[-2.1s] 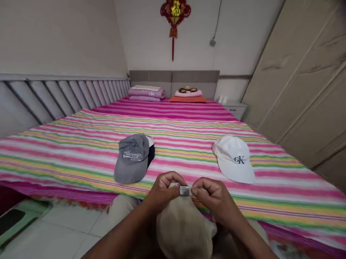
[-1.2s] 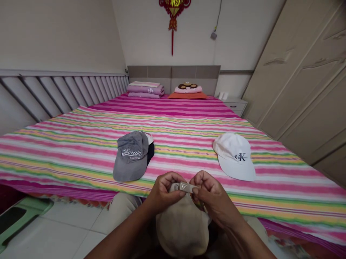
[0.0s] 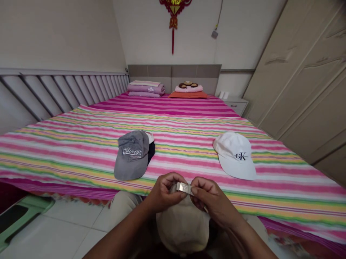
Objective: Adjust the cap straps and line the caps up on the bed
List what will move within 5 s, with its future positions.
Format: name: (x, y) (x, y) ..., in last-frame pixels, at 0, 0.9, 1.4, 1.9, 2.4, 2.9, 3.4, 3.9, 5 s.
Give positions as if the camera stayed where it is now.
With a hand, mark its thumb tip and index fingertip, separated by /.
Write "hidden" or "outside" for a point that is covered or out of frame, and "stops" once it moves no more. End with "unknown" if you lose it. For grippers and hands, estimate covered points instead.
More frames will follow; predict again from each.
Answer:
beige baseball cap: (183, 223) (184, 220) (188, 221) (192, 214) (177, 211) (176, 210) (182, 219) (183, 223) (184, 227)
left hand: (185, 194)/(185, 185) (179, 179)/(179, 182) (181, 184)/(179, 188) (185, 171)/(181, 176) (186, 162)/(178, 168) (171, 163)/(167, 171) (175, 177)/(178, 183) (179, 192)/(178, 190) (183, 196)/(185, 194)
right hand: (191, 187)/(196, 195) (189, 192)/(182, 184) (186, 192)/(183, 188) (189, 182)/(188, 169) (197, 174)/(191, 181) (198, 180)/(198, 184) (193, 179)/(194, 181) (184, 198)/(179, 186) (187, 195)/(182, 188)

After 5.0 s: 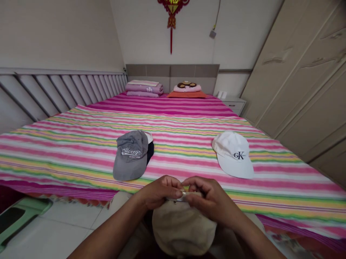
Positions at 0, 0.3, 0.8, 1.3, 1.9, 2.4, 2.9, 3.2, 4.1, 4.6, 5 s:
beige baseball cap: (184, 226) (182, 225) (188, 219) (186, 218) (189, 213) (191, 199) (200, 194) (197, 192) (197, 190) (195, 179) (198, 166)
left hand: (182, 195)/(184, 193) (179, 190)/(180, 190) (180, 186)/(180, 188) (178, 187)/(177, 189) (168, 182)/(175, 186) (166, 164)/(173, 163) (165, 176)/(173, 182) (171, 173)/(177, 175) (169, 167)/(179, 167) (174, 154)/(181, 153) (177, 149)/(185, 151)
right hand: (186, 194)/(181, 187) (195, 182)/(193, 197) (201, 178)/(208, 189) (200, 177)/(203, 190) (205, 172)/(207, 178) (221, 183)/(204, 180) (233, 172)/(217, 170) (235, 167)/(209, 166) (219, 167)/(209, 170) (218, 179)/(214, 172) (214, 167)/(214, 161)

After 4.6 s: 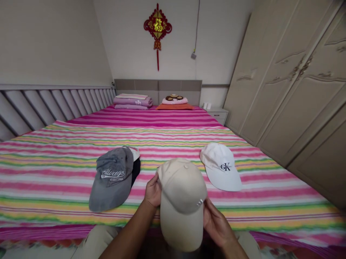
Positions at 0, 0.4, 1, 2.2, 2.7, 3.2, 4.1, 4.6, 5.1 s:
beige baseball cap: (182, 201) (186, 184) (183, 164) (187, 160) (188, 164) stops
gray "Always" baseball cap: (112, 178) (112, 178) (112, 178) (112, 178) (112, 178) (112, 178) (113, 176) (99, 178) (98, 178)
left hand: (160, 174)/(167, 172) (163, 167)/(172, 168) (171, 158)/(170, 155) (179, 163)/(176, 157) (176, 161)/(178, 161) (170, 181)/(168, 173) (106, 198)/(104, 189) (92, 199)/(91, 192) (96, 205)/(98, 210)
right hand: (206, 198)/(202, 190) (202, 184)/(202, 176) (194, 176)/(195, 174) (200, 170)/(199, 170) (200, 175)/(201, 174) (196, 187)/(199, 180) (187, 205)/(185, 199) stops

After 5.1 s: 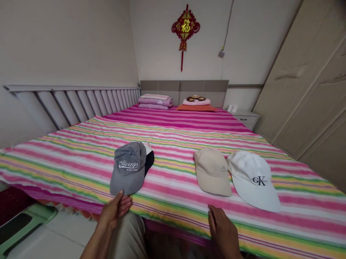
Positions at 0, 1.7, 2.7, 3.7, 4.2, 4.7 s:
gray "Always" baseball cap: (128, 168) (188, 232) (186, 250) outside outside outside
left hand: (126, 191)/(127, 196) (153, 222)/(166, 221) (168, 214)/(177, 197) (184, 210)/(188, 212) (188, 214)/(189, 210) (187, 212)/(185, 205)
right hand: (211, 213)/(209, 205) (201, 189)/(197, 192) (213, 205)/(211, 222) (209, 205)/(206, 211) (198, 211)/(200, 219) (196, 211)/(200, 221)

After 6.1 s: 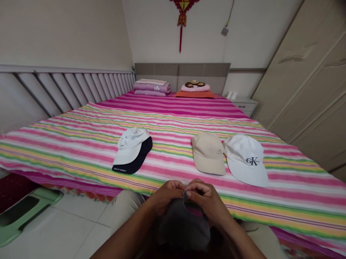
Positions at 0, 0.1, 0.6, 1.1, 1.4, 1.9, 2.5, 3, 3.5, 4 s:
left hand: (188, 194)/(186, 192) (188, 194)/(186, 195) (188, 196)/(188, 196) (189, 196)/(185, 194) (189, 196)/(183, 193) (188, 198)/(182, 191) (187, 200)/(181, 192) (187, 193)/(179, 189) (189, 195)/(181, 191) (183, 193)/(180, 188)
right hand: (186, 191)/(187, 192) (189, 188)/(190, 190) (196, 181)/(197, 185) (192, 189)/(193, 190) (192, 191)/(193, 191) (191, 191)/(192, 192) (192, 198)/(193, 198) (189, 196)/(187, 196) (185, 204)/(178, 204) (193, 188)/(192, 198)

